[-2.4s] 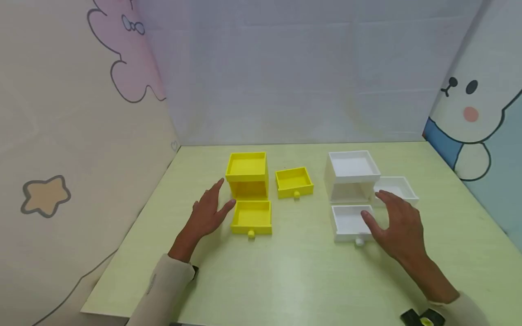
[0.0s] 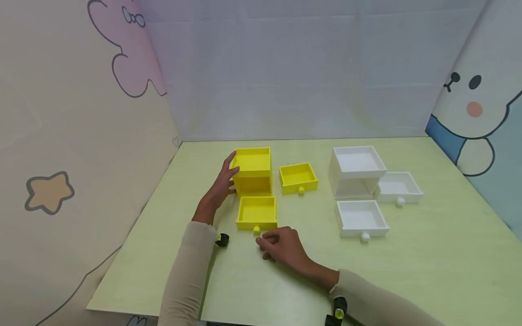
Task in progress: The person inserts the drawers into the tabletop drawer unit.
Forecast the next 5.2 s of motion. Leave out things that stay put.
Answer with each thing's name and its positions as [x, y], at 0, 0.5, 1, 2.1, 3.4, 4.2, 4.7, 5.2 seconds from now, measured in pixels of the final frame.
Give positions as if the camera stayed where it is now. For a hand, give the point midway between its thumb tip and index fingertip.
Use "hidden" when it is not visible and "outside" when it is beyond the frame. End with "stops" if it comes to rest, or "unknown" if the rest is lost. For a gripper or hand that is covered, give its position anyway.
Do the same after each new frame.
yellow drawer: [257, 213] [257, 212] [256, 211] [253, 207] [253, 198] stops
right hand: [256, 241] [250, 237] [251, 232] [249, 223] [248, 214] stops

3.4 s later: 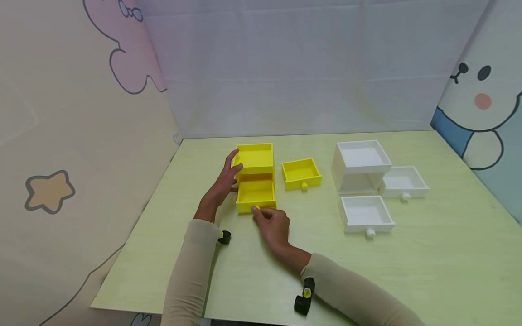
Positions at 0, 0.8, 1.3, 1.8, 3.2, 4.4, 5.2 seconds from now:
yellow drawer: [256, 196] [256, 196] [254, 194] [255, 193] [255, 187] stops
right hand: [251, 211] [253, 211] [253, 210] [253, 209] [254, 200] [255, 189] [259, 190]

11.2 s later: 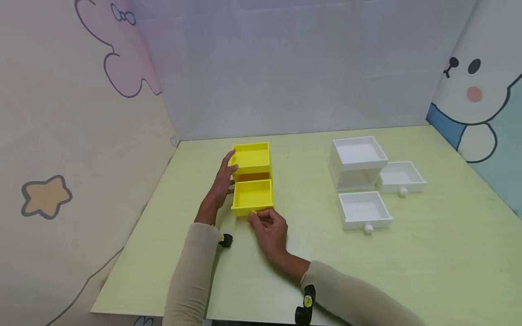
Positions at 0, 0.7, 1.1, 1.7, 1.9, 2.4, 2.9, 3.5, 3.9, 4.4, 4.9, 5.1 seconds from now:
yellow drawer: [253, 197] [251, 191] [253, 189] [253, 188] [252, 188] [252, 186] [251, 186] [251, 184] [251, 182] stops
right hand: [250, 217] [248, 211] [250, 208] [251, 205] [250, 206] [249, 204] [248, 203] [247, 201] [247, 198] [249, 194] [251, 190] [251, 189]

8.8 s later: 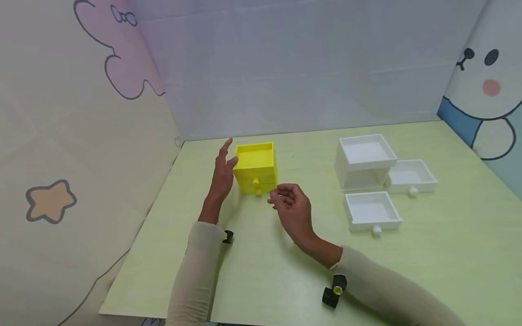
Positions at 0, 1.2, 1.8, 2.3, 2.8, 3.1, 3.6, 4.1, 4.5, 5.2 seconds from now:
left hand: [232, 148] [303, 148] [328, 154] [347, 155] [353, 155] [351, 153] stops
right hand: [272, 190] [344, 192] [389, 210] [403, 231] [391, 236] [385, 234] [379, 233] [370, 228] stops

